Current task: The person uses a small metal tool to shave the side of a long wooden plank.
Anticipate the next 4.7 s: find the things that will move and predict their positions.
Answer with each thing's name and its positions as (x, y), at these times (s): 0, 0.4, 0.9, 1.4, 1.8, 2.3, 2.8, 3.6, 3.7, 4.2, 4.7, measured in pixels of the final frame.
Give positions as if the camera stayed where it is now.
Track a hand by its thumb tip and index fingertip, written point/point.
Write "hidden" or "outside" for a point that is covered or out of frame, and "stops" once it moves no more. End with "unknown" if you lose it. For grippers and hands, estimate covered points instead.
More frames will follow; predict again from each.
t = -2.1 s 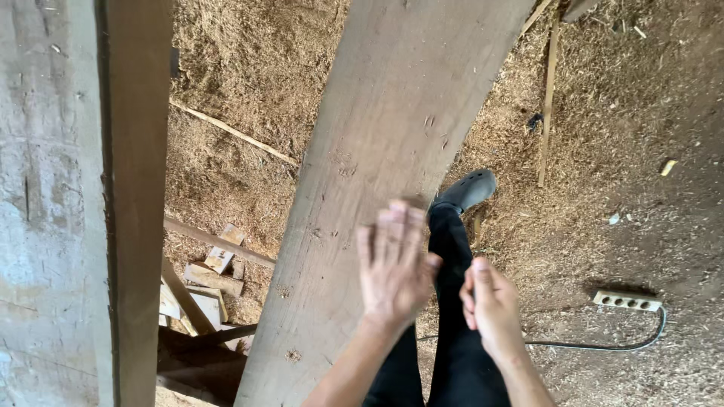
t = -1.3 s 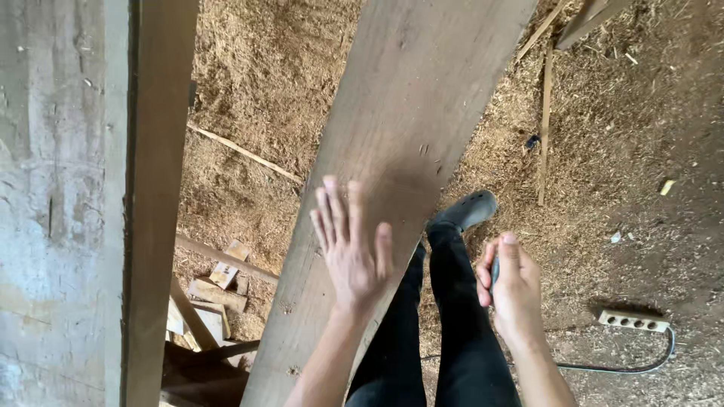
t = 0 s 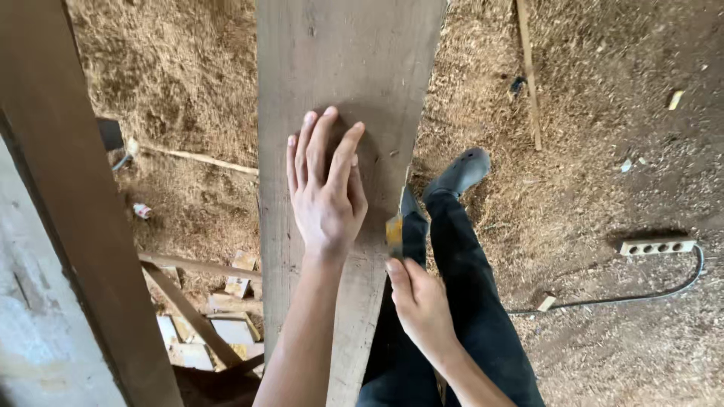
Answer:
small metal scraper with rusty yellow blade: (395, 245) (400, 250) (403, 253) (438, 241) (404, 250) (459, 222) (403, 254) (405, 251) (403, 256) (412, 228) (404, 244)
left hand: (351, 158)/(358, 126) (356, 165)/(359, 136) (361, 186)/(368, 166) (357, 194)/(364, 173) (359, 202)/(367, 179) (361, 196)/(369, 174) (359, 196)/(368, 173) (360, 193)/(370, 168) stops
right hand: (389, 267)/(395, 292) (400, 271)/(403, 294) (400, 261)/(398, 284) (449, 252)/(422, 290) (402, 272)/(398, 293) (473, 241)/(450, 273) (401, 271)/(403, 297) (398, 261)/(398, 286) (400, 261)/(401, 287) (408, 258)/(400, 280) (401, 260)/(398, 281)

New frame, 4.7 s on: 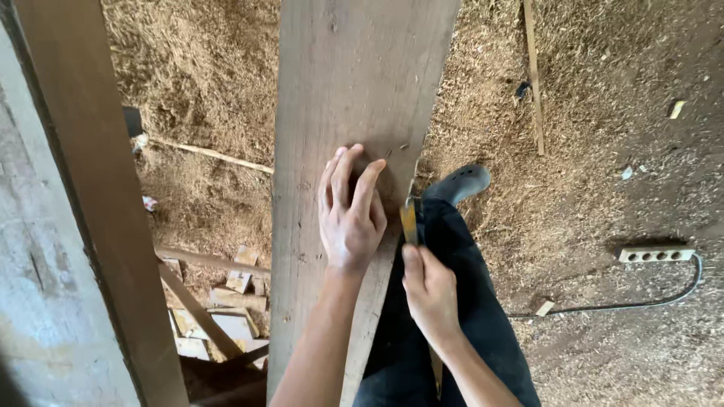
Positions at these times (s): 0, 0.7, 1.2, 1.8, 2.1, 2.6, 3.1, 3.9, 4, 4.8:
small metal scraper with rusty yellow blade: (409, 233) (405, 226) (408, 224) (413, 224) (413, 223) (428, 236) (468, 234) (421, 205) (415, 192) (416, 192)
curled wood shaving: hidden hidden hidden hidden (416, 185) (416, 185) (416, 155) (417, 103) (407, 90) (407, 90)
left hand: (368, 180)/(380, 156) (366, 186)/(378, 160) (370, 184)/(380, 159) (370, 184)/(380, 157) (367, 185)/(379, 158) (400, 196)/(403, 168) (409, 200)/(419, 183) (405, 114)/(409, 93) (403, 116)/(405, 98) (378, 120)/(388, 95)
right hand: (407, 248)/(402, 269) (406, 247)/(400, 270) (406, 246)/(401, 267) (411, 239)/(408, 264) (432, 234)/(409, 265) (439, 248)/(425, 278) (479, 244)/(458, 271) (416, 217)/(403, 233) (418, 216)/(407, 239) (413, 216)/(406, 239)

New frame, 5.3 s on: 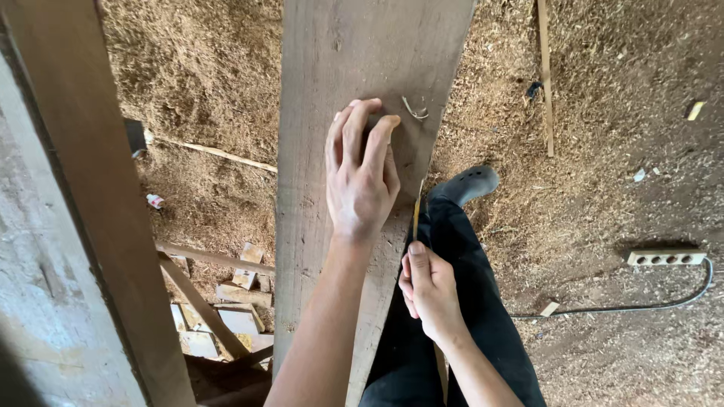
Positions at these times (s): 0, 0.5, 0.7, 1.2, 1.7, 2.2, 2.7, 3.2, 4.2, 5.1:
small metal scraper with rusty yellow blade: (415, 228) (427, 211) (423, 210) (426, 214) (496, 179) (485, 184) (428, 184) (432, 194) (487, 197) (435, 171)
left hand: (382, 140)/(391, 119) (380, 146)/(389, 122) (381, 144)/(387, 121) (383, 149)/(390, 123) (390, 139)/(394, 124) (384, 141)/(391, 123) (387, 139)/(394, 119) (400, 147)/(408, 127) (416, 151)/(421, 121) (405, 132)/(408, 117)
right hand: (416, 247)/(407, 276) (428, 228)/(422, 257) (420, 227)/(414, 258) (426, 230)/(418, 262) (502, 198)/(473, 233) (505, 193)/(470, 228) (432, 198)/(424, 233) (434, 215)/(426, 247) (493, 200)/(470, 235) (441, 199)/(419, 221)

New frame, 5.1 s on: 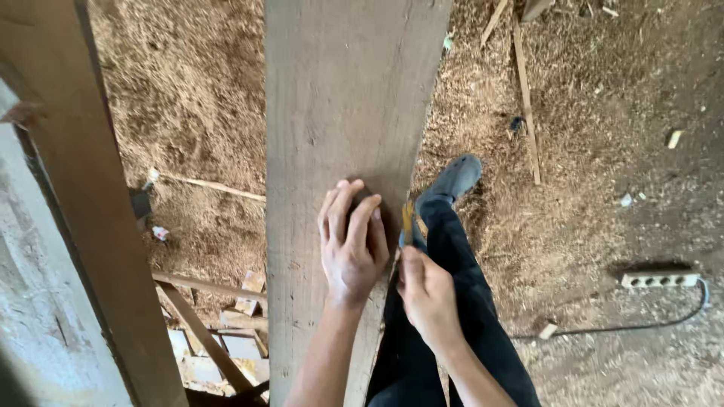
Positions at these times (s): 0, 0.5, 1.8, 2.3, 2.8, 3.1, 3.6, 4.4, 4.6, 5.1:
small metal scraper with rusty yellow blade: (408, 234) (405, 229) (410, 236) (408, 239) (407, 230) (402, 230) (411, 247) (402, 242) (403, 258) (403, 267)
right hand: (413, 261)/(395, 280) (407, 249)/(399, 276) (410, 253)/(398, 273) (411, 251)/(400, 277) (409, 255)/(396, 276) (403, 246)/(400, 272) (412, 262)/(406, 291) (406, 262)/(398, 287) (407, 275)/(399, 296) (400, 275)/(393, 300)

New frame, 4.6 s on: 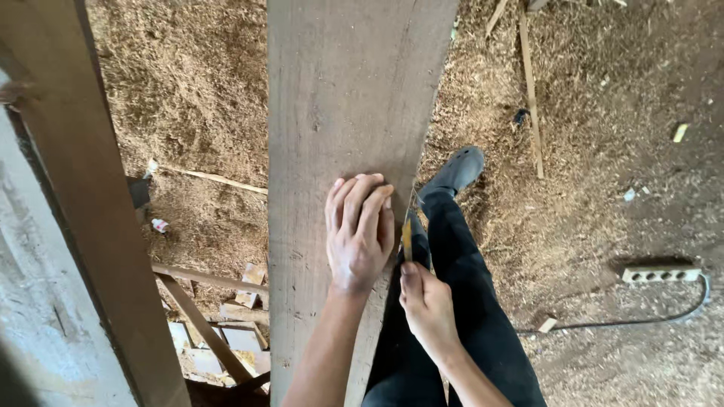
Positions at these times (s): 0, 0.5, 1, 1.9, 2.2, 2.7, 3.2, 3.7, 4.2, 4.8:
small metal scraper with rusty yellow blade: (407, 250) (407, 259) (410, 232) (431, 229) (422, 216) (450, 220) (419, 215) (412, 220) (417, 227) (418, 217)
left hand: (388, 194)/(390, 180) (381, 197)/(381, 187) (384, 207)/(386, 195) (382, 197)/(384, 185) (382, 190)/(383, 178) (381, 201)/(383, 189) (383, 201)/(385, 189) (382, 194)/(385, 182) stops
right hand: (411, 267)/(403, 288) (404, 267)/(397, 292) (414, 259)/(409, 288) (429, 243)/(421, 273) (429, 232)/(412, 237) (470, 238)/(441, 272) (423, 238)/(416, 269) (408, 245)/(409, 271) (418, 244)/(406, 268) (423, 236)/(417, 266)

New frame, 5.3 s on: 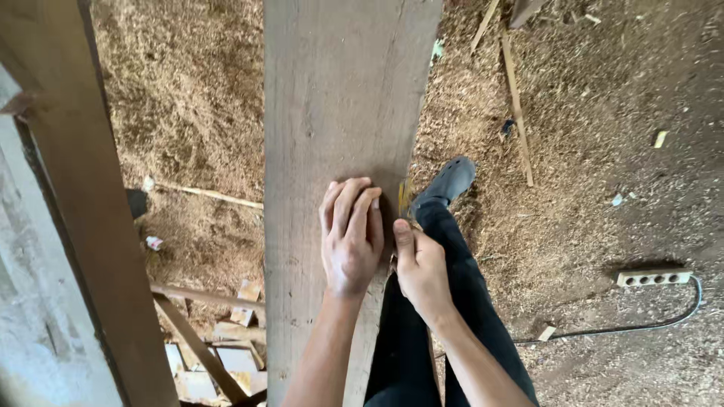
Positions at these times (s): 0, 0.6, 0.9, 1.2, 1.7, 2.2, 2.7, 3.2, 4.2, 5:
small metal scraper with rusty yellow blade: (403, 209) (408, 199) (419, 204) (453, 203) (412, 200) (430, 157) (413, 208) (412, 224) (411, 216) (411, 228)
right hand: (399, 226)/(399, 258) (410, 223)/(403, 252) (434, 216)/(415, 252) (462, 215)/(443, 251) (414, 222)/(401, 226) (430, 180)/(422, 218) (409, 228)/(403, 253) (412, 250)/(402, 263) (413, 240)/(410, 255) (411, 241)/(406, 258)

